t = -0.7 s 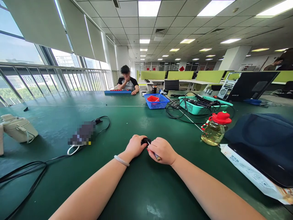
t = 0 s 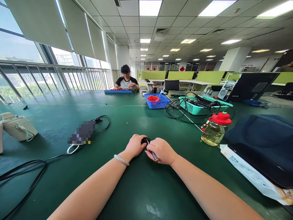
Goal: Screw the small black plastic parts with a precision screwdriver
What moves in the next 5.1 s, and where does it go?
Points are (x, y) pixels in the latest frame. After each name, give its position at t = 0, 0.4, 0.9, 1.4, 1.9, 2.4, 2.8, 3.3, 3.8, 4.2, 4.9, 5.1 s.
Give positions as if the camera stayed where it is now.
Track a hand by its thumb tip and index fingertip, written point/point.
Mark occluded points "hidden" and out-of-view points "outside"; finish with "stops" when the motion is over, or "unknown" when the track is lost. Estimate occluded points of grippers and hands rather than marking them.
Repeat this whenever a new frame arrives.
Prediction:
precision screwdriver: (153, 153) (155, 149) (156, 147) (159, 134) (159, 141) (155, 146) (154, 147) (150, 155) (152, 151) (149, 156) (153, 147) (154, 146)
right hand: (147, 150)/(150, 152) (148, 146)/(151, 150) (150, 143)/(152, 147) (156, 135)/(154, 134) (157, 139)/(155, 140) (153, 144)/(151, 147) (151, 145)/(150, 148) (148, 153)/(148, 154) (149, 149)/(148, 151) (147, 155)/(147, 155) (150, 146)/(147, 146) (152, 145)/(148, 146)

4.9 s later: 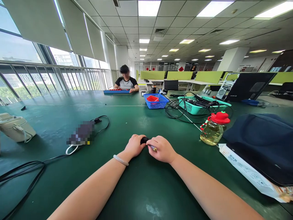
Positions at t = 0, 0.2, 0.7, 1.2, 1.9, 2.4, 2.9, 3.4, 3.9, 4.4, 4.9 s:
precision screwdriver: (152, 147) (153, 146) (156, 143) (154, 148) (156, 145) (158, 142) (158, 142) (158, 143) (157, 143) (156, 147) (156, 146)
right hand: (149, 146)/(147, 146) (151, 145)/(148, 146) (152, 142)/(150, 146) (150, 145)/(149, 148) (152, 143)/(150, 147) (155, 140)/(152, 145) (154, 140)/(152, 145) (154, 141)/(152, 145) (154, 141)/(152, 146) (152, 145)/(150, 148) (153, 144)/(151, 147)

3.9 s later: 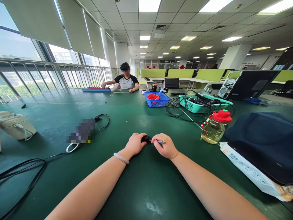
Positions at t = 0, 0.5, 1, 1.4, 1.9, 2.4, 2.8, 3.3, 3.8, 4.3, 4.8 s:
precision screwdriver: (158, 141) (156, 145) (157, 145) (162, 136) (163, 133) stops
right hand: (155, 140)/(153, 144) (153, 143)/(151, 147) (153, 142)/(151, 146) (159, 134)/(156, 139) (160, 129)/(160, 132) (160, 129)/(161, 132) (157, 131)/(160, 133) (160, 131)/(163, 134) (160, 130)/(162, 132) (158, 133)/(159, 135) (159, 131)/(161, 134)

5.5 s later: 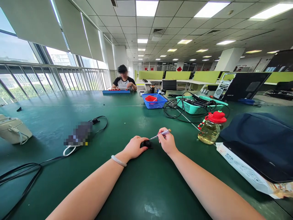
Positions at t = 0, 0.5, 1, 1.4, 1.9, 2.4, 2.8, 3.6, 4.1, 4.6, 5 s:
right hand: (158, 133)/(159, 135) (158, 133)/(159, 135) (158, 133)/(159, 135) (159, 133)/(160, 134) (159, 132)/(160, 133) (159, 131)/(160, 133) (157, 130)/(159, 132) (158, 130)/(167, 120) (162, 129)/(165, 124) (163, 129)/(164, 123) (162, 128)/(166, 121)

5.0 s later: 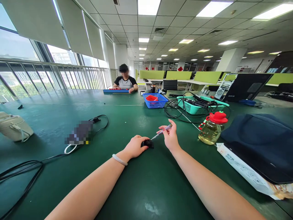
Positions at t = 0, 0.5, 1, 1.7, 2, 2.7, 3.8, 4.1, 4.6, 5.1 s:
right hand: (162, 127)/(167, 120) (163, 127)/(165, 119) (162, 127)/(165, 119) (162, 127)/(166, 120) (160, 127)/(163, 122) (159, 128)/(163, 124) (160, 129)/(163, 125) (161, 129)/(164, 126) (159, 131)/(163, 123) (159, 129)/(163, 123)

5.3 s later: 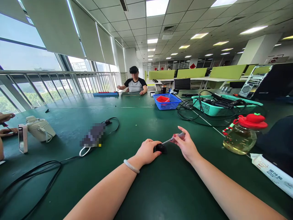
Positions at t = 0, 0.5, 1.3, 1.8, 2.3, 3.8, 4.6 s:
precision screwdriver: (174, 138) (175, 138) (176, 138) (177, 137) (177, 138) (173, 141) (167, 158)
small black plastic part: (159, 148) (159, 148) (159, 148) (159, 147) (160, 147) (156, 144) (155, 143)
left hand: (160, 153)/(163, 145) (160, 153)/(163, 144) (161, 152)/(163, 144) (160, 152)/(163, 143) (160, 152)/(162, 143) (156, 148)/(157, 140) (155, 147)/(156, 139)
right hand: (174, 134)/(177, 127) (175, 133)/(179, 127) (176, 132)/(180, 127) (177, 132)/(180, 127) (177, 133)/(180, 127) (169, 138)/(171, 142) (160, 157)/(164, 160)

